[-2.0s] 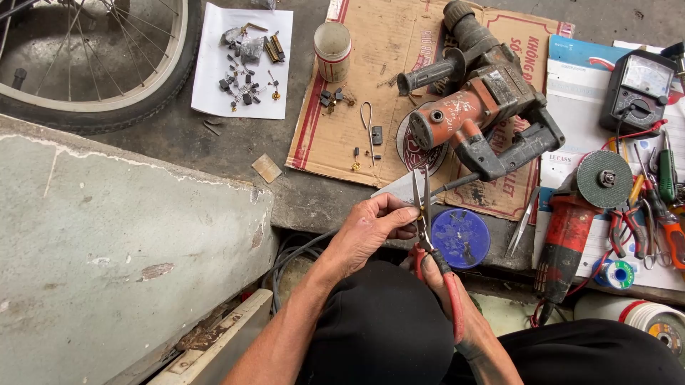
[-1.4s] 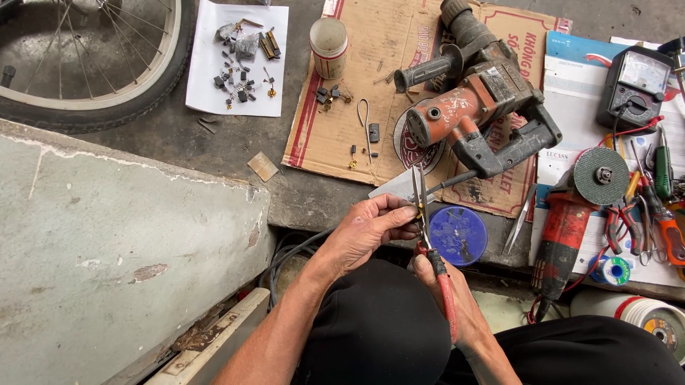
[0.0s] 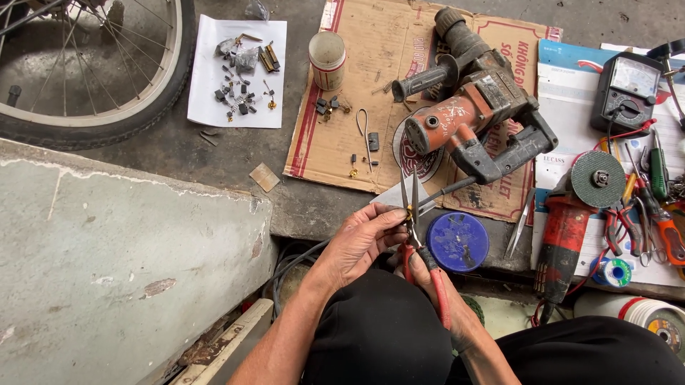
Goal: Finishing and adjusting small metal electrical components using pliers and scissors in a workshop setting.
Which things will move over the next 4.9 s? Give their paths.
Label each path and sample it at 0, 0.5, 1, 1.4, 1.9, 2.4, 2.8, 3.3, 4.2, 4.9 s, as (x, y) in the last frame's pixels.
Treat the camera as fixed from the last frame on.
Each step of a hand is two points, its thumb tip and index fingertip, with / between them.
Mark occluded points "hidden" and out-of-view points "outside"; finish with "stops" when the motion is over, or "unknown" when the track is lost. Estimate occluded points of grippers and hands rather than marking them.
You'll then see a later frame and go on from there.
red-handled scissors: (416, 242) (416, 245) (412, 241) (413, 241) (407, 234) (414, 190) (449, 183) (466, 172) stops
carbon brush with brass terminal: (409, 213) (409, 218) (407, 215) (406, 214) (397, 206) (391, 179) (399, 184) (416, 196) stops
left hand: (403, 213)/(399, 215) (402, 222)/(402, 222) (398, 220)/(399, 220) (397, 220)/(399, 218) (388, 214)/(390, 211) (385, 178)/(387, 176) (395, 179)/(398, 180) (417, 180)/(416, 172) (408, 195)/(415, 191) (408, 196)/(413, 190)
right hand: (421, 254)/(394, 269) (412, 257)/(399, 276) (411, 255)/(383, 266) (405, 257)/(394, 283) (396, 248)/(404, 273) (408, 202)/(394, 230) (419, 219)/(423, 210) (424, 205)/(441, 194) stops

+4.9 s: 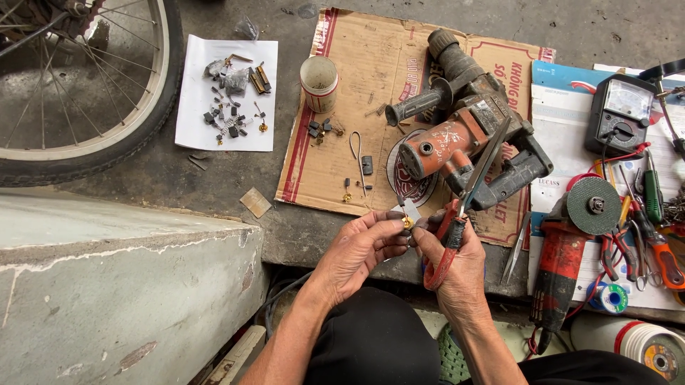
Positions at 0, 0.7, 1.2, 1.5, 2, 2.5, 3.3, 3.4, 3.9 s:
red-handled scissors: (460, 212) (458, 220) (461, 218) (450, 241) (428, 275) (431, 293) (469, 266) (466, 252) (472, 256)
carbon brush with brass terminal: (407, 220) (409, 224) (410, 224) (399, 215) (403, 225) (415, 250) (367, 281) (365, 279) (411, 252)
left hand: (396, 227)/(402, 218) (394, 220)/(406, 219) (400, 231)/(405, 219) (391, 220)/(395, 214) (396, 226)/(397, 223) (408, 257)/(407, 241) (355, 291)/(355, 281) (354, 291)/(357, 277) (398, 262)/(405, 253)
right hand: (419, 236)/(431, 223) (418, 241)/(432, 223) (421, 240)/(435, 222) (427, 257)/(422, 250) (420, 293)/(405, 287) (415, 333)/(416, 330) (454, 277)/(455, 303) (456, 273)/(462, 278) (591, 251)/(616, 260)

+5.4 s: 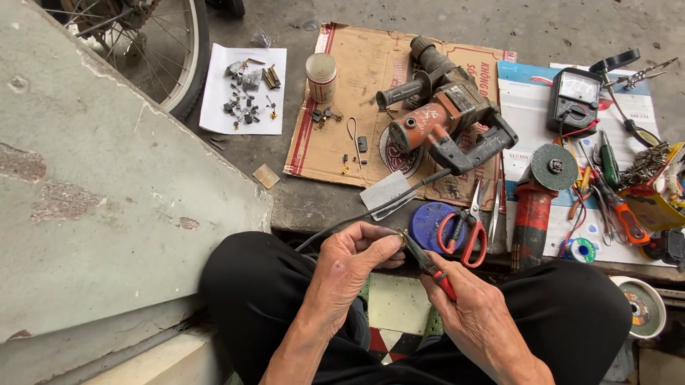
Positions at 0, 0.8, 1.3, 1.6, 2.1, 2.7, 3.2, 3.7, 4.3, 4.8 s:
carbon brush with brass terminal: (401, 235) (400, 243) (403, 236) (400, 239) (403, 249) (406, 251) (409, 247) (411, 224) (408, 214) (409, 220)
red and black needle-nose pliers: (424, 261) (426, 270) (422, 266) (441, 259) (444, 242) (450, 243) (452, 240) (450, 229) (486, 186) (502, 200)
left hand: (395, 244)/(397, 242) (399, 253)/(399, 249) (397, 242)/(400, 237) (395, 244)/(395, 235) (404, 252)/(402, 245) (402, 254)/(403, 245) (408, 257)/(409, 241) (406, 230)/(406, 220) (403, 216)/(403, 214) (404, 218)/(404, 215)
right hand: (429, 287)/(426, 255) (411, 285)/(420, 287) (409, 279)/(414, 304) (428, 268)/(414, 280) (418, 249)/(416, 258) (421, 252)/(416, 254) (423, 256)/(419, 252) (456, 217)/(452, 221) (478, 193)/(503, 182) (452, 243)/(478, 238)

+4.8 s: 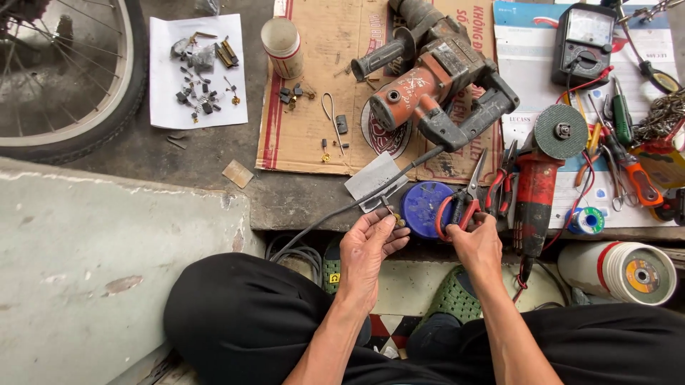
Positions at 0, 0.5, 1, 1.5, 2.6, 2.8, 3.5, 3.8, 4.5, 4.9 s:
red-handled scissors: (469, 197) (517, 217) (428, 287) (417, 287) (419, 282) (418, 282) (419, 285) (416, 285) (416, 278) (415, 274)
carbon brush with brass terminal: (398, 219) (401, 223) (406, 245) (396, 242) (394, 236) (393, 237) (396, 237) stops
left hand: (391, 218)/(392, 213) (392, 231)/(397, 219) (398, 251)/(402, 236) (388, 247)/(390, 230) (375, 242)/(385, 229) (377, 244)/(383, 230) (388, 244)/(387, 233) (392, 246)/(390, 231) (394, 246)/(394, 235) (395, 241)/(394, 229)
right hand: (450, 227)/(478, 217) (488, 264)/(484, 228) (407, 307)/(409, 290) (397, 305)/(398, 288) (403, 301)/(412, 305) (402, 302)/(413, 307) (407, 297)/(408, 304) (411, 291)/(397, 299) (409, 284)/(402, 301) (406, 284)/(403, 299)

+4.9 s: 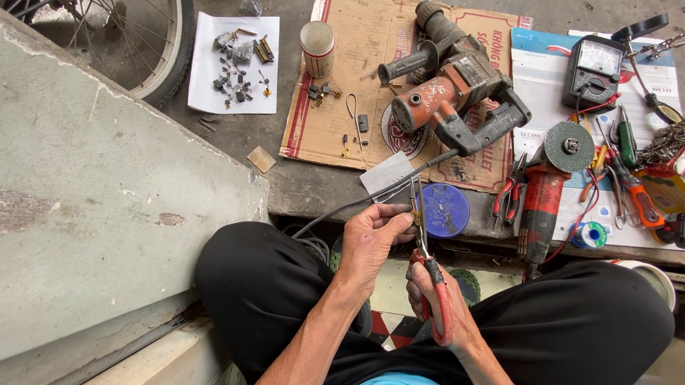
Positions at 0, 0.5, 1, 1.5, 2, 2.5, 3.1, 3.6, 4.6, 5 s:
red-handled scissors: (425, 255) (420, 257) (423, 253) (430, 248) (427, 246) (423, 230) (427, 229) (429, 232) (429, 253) (477, 209)
carbon brush with brass terminal: (414, 216) (410, 214) (412, 211) (413, 215) (412, 210) (409, 197) (409, 197) (412, 198) (402, 194) (402, 197)
left hand: (410, 220)/(409, 212) (403, 218)/(404, 210) (406, 216)/(410, 218) (408, 216)/(408, 222) (408, 212)/(409, 211) (407, 197)/(405, 195) (408, 202)/(408, 200) (409, 202)/(408, 201) (401, 198)/(402, 196) (400, 205)/(397, 202)
right hand: (415, 265)/(409, 281) (408, 267)/(404, 279) (411, 261)/(412, 280) (420, 259)/(422, 274) (415, 256)/(421, 276) (416, 242)/(412, 253) (418, 239)/(421, 254) (419, 240)/(419, 255) (425, 270)/(427, 278) (430, 233)/(433, 221)

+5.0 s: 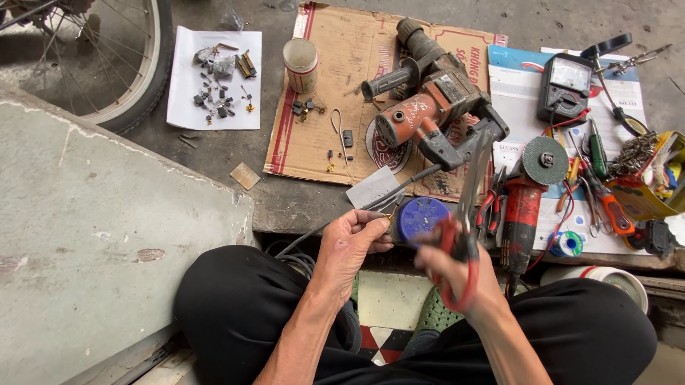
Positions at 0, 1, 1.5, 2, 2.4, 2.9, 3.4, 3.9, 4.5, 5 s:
red-handled scissors: (463, 227) (477, 219) (452, 215) (448, 265) (423, 258) (424, 256) (426, 245) (426, 248) (408, 220) (413, 215)
carbon brush with brass terminal: (390, 215) (397, 210) (396, 208) (398, 216) (401, 217) (406, 222) (402, 237) (396, 241) (383, 204) (375, 195)
left hand: (387, 224)/(384, 220) (395, 222)/(394, 215) (396, 221)/(394, 213) (389, 219)/(394, 213) (395, 224)/(397, 217) (398, 227)/(400, 221) (404, 234)/(407, 225) (397, 237)/(404, 227) (384, 206)/(383, 205) (378, 197)/(374, 195)
right hand: (418, 251)/(420, 237) (421, 240)/(435, 217) (405, 232)/(420, 211) (431, 278)/(433, 284) (412, 274)/(411, 278) (417, 275)/(411, 260) (400, 288)/(441, 238) (410, 282)/(448, 244) (403, 250)/(424, 234) (407, 243)/(420, 237)

